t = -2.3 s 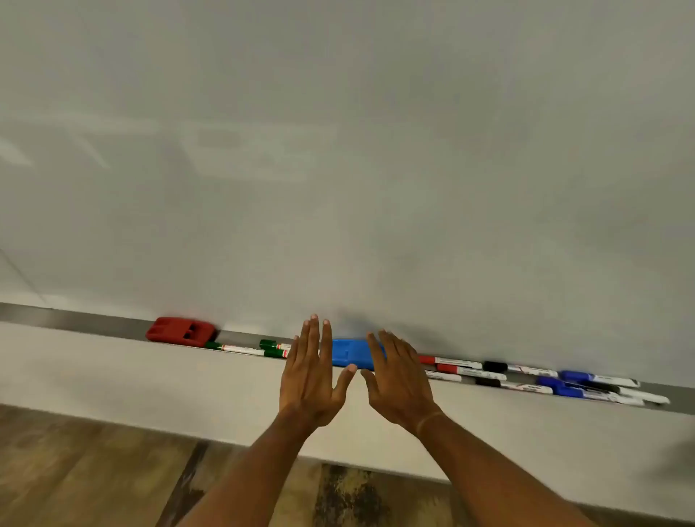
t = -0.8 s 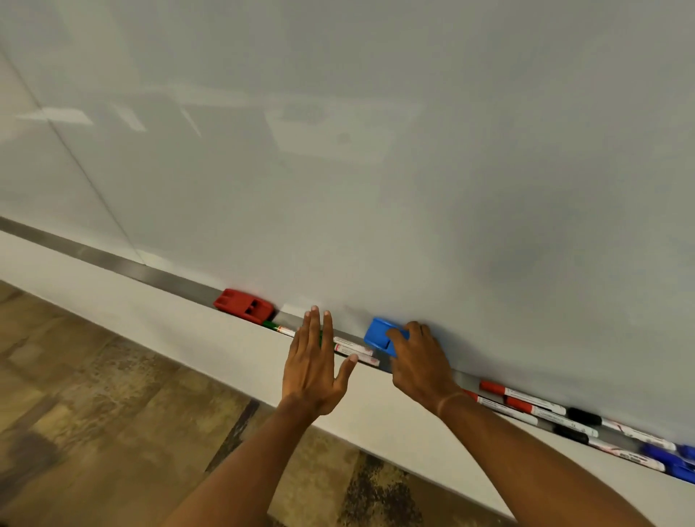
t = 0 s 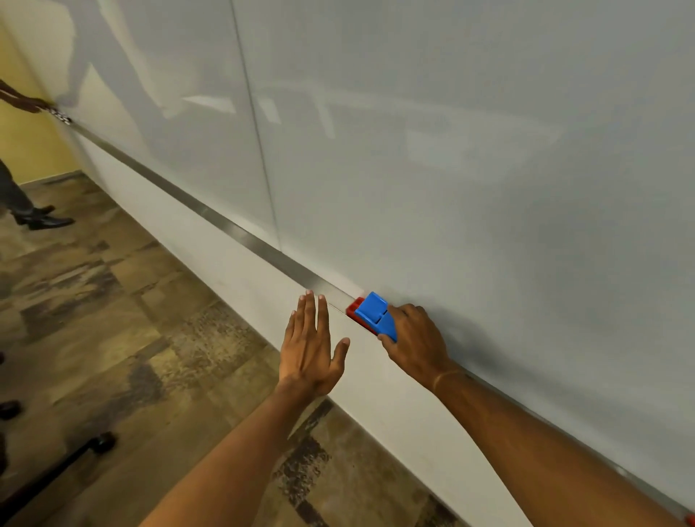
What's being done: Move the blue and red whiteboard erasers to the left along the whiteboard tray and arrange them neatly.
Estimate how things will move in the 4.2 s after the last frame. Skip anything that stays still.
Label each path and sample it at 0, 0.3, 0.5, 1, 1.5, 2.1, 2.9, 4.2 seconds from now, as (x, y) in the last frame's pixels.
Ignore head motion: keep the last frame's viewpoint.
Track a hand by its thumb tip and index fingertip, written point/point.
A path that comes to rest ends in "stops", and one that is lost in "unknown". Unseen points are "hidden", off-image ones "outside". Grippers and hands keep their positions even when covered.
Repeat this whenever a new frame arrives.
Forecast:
blue whiteboard eraser: (382, 318) (335, 295) (314, 286) (294, 262) (283, 258) (283, 259) (290, 264) (290, 264)
red whiteboard eraser: (357, 312) (357, 312) (357, 312) hidden hidden hidden (368, 313) (327, 283)
left hand: (346, 335)/(317, 294) (303, 313)/(279, 278) (291, 308)/(267, 277) (287, 279)/(264, 258) (278, 274)/(257, 255) (271, 273)/(254, 252) (305, 294)/(291, 264) (303, 299)/(288, 270)
right hand: (378, 331)/(390, 305) (328, 306)/(341, 287) (307, 295)/(319, 277) (290, 267)/(297, 256) (277, 265)/(284, 257) (276, 265)/(282, 259) (344, 309)/(347, 302) (314, 293)/(319, 278)

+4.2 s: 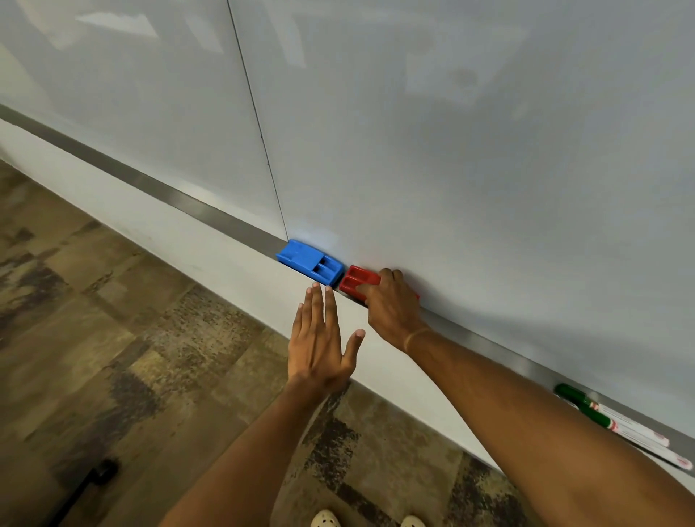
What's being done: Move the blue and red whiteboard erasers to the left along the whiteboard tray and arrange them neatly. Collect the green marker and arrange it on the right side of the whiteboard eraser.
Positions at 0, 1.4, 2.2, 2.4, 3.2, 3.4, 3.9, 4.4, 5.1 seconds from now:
green-capped marker: (537, 388) (537, 388) (493, 368) (493, 364) (465, 384) (463, 395) (461, 402) (473, 405) (471, 407)
green-capped marker: (611, 414) (611, 414) (611, 414) (611, 414) (611, 414) (611, 414) (603, 410) (562, 381) (517, 414)
left hand: (361, 327)/(327, 285) (421, 370)/(394, 314) (498, 394)/(472, 371) (493, 386)/(476, 373) (516, 379)/(522, 380) (510, 383)/(521, 385) (505, 391)/(520, 391) (521, 392)/(534, 394) (532, 417)/(543, 405)
right hand: (361, 307)/(363, 283) (488, 372)/(484, 356) (547, 398)/(539, 389) (539, 394)/(537, 388) (519, 421)/(518, 415) (585, 403)/(584, 413) (588, 408)/(580, 400) (557, 373)/(556, 375) (539, 389)/(536, 398)

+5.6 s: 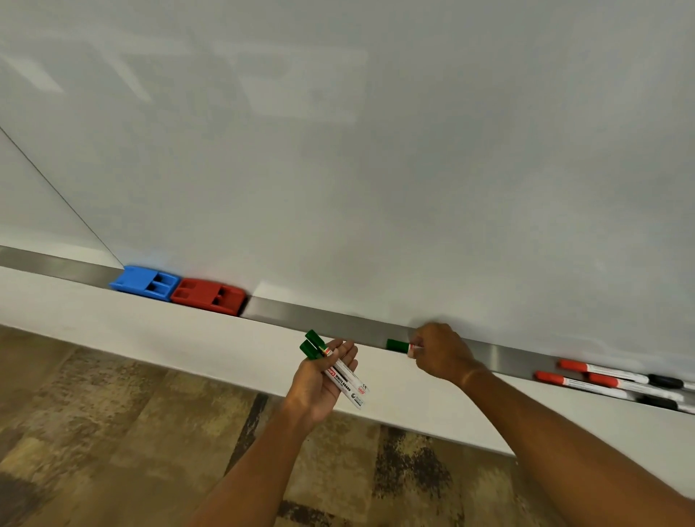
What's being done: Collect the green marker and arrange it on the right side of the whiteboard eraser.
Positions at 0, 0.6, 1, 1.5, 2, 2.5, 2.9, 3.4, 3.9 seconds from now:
green-capped marker: (333, 376) (335, 377) (326, 381) (288, 383) (247, 367) (239, 370) (245, 361) (251, 353) (243, 361)
green-capped marker: (338, 363) (343, 366) (329, 374) (285, 375) (232, 352) (223, 352) (235, 346) (246, 337) (270, 306)
green-capped marker: (425, 352) (378, 349) (337, 366) (295, 367) (268, 314) stops
left hand: (340, 356)/(344, 343) (344, 359)/(349, 346) (333, 361)/(341, 348) (288, 356)/(296, 347) (244, 346)/(254, 334) (235, 347)/(245, 335) (240, 339)/(251, 330) (248, 324)/(259, 319) (242, 336)/(250, 329)
right hand: (413, 353)/(416, 351) (371, 353)/(371, 344) (329, 361)/(328, 353) (293, 368)/(289, 355) (269, 319)/(273, 309) (270, 320)/(270, 313) (255, 325)/(257, 324) (250, 350)/(248, 342) (276, 312)/(281, 302)

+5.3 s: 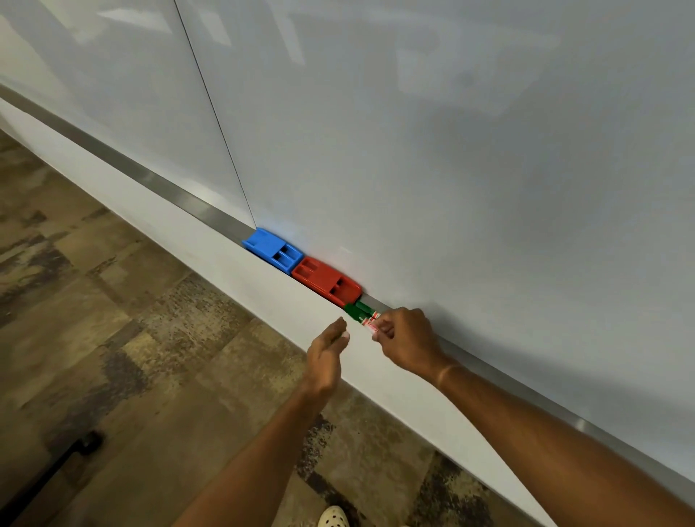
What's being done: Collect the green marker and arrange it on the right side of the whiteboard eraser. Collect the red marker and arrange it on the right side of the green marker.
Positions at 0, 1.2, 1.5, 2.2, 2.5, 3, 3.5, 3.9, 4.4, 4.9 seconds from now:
green-capped marker: (380, 327) (388, 313) stops
left hand: (345, 334)/(346, 320) (359, 341)/(345, 298) (391, 348)/(378, 293) (557, 483)/(547, 397) outside/(657, 478) outside outside outside outside outside
right hand: (371, 334)/(374, 325) (382, 332)/(391, 312) (391, 349)/(419, 311) (557, 478)/(628, 438) outside outside outside outside outside outside

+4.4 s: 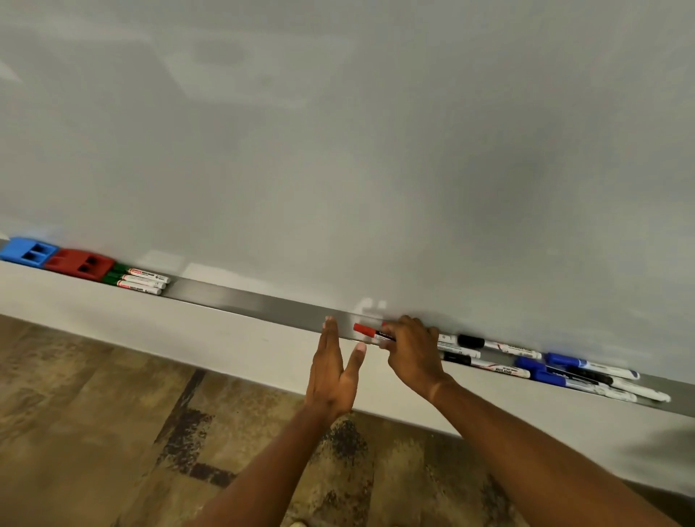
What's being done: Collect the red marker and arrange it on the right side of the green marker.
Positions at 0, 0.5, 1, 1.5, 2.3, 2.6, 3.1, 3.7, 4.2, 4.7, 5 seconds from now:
red-capped marker: (387, 338) (353, 351) (350, 367) (344, 368) (358, 363) (360, 362) (356, 364) (342, 366) (264, 372) (175, 351) (160, 351)
red-capped marker: (439, 338) (439, 338) (420, 333) (415, 334) (364, 357) (368, 356) (363, 359) (349, 360) (272, 364) (184, 344) (166, 345)
red-capped marker: (450, 349) (450, 349) (450, 349) (450, 349) (450, 349) (450, 349) (440, 342) (358, 356) (279, 355) (187, 329) (188, 297)
left hand: (361, 344)/(333, 314) (353, 323)/(368, 328) (345, 336)/(358, 331) (339, 337)/(352, 332) (353, 329)/(371, 331) (357, 330)/(374, 330) (354, 333)/(369, 331) (338, 332)/(352, 330) (257, 345)/(270, 337) (162, 327)/(175, 320) (146, 331)/(159, 320)
right hand: (390, 346)/(380, 332) (354, 354)/(347, 350) (411, 340)/(402, 334) (402, 337)/(394, 335) (356, 341)/(349, 348) (387, 335)/(379, 338) (432, 343)/(429, 340) (344, 350)/(342, 339) (264, 352)/(264, 347) (172, 332)/(173, 321) (178, 300)/(183, 292)

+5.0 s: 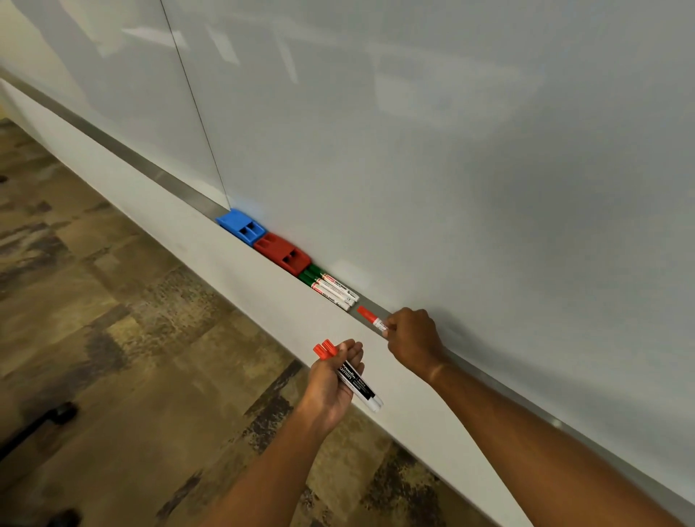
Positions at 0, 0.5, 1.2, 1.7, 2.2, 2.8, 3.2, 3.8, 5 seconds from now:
red-capped marker: (346, 377) (340, 364) (349, 358) (347, 360) (342, 361) (341, 346) (383, 311) (377, 310) (388, 319)
red-capped marker: (353, 373) (345, 361) (355, 354) (382, 319) (379, 318) stops
left hand: (345, 354)/(357, 346) (337, 341)/(348, 335) (347, 331)/(358, 328) (345, 337)/(350, 333) (339, 339)/(345, 334) (341, 325)/(345, 325) (357, 334)/(339, 308) (352, 343)/(334, 310) (444, 388)/(431, 330)
right hand: (384, 334)/(387, 326) (381, 326)/(388, 332) (351, 355)/(348, 347) (381, 325)/(384, 321) (382, 325)/(383, 316) (342, 354)/(336, 347) (379, 320)/(381, 314) (373, 327)/(378, 312) (450, 396)/(491, 355)

